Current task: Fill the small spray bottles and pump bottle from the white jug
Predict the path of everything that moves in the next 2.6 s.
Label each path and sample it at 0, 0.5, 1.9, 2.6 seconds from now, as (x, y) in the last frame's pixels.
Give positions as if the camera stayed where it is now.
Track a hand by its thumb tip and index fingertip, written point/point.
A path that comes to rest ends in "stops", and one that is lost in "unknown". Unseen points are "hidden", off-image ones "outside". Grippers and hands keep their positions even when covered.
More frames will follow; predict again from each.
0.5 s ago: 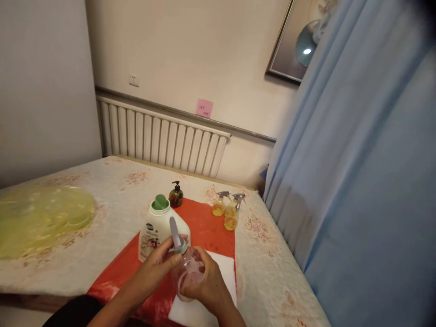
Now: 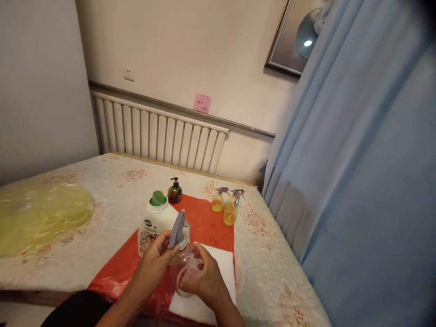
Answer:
grey and mint trigger spray head: (178, 231) (183, 230) (188, 232) (187, 236)
left hand: (183, 243)/(181, 234) (183, 241)/(184, 230) (188, 241)/(189, 229) (192, 246)/(191, 232)

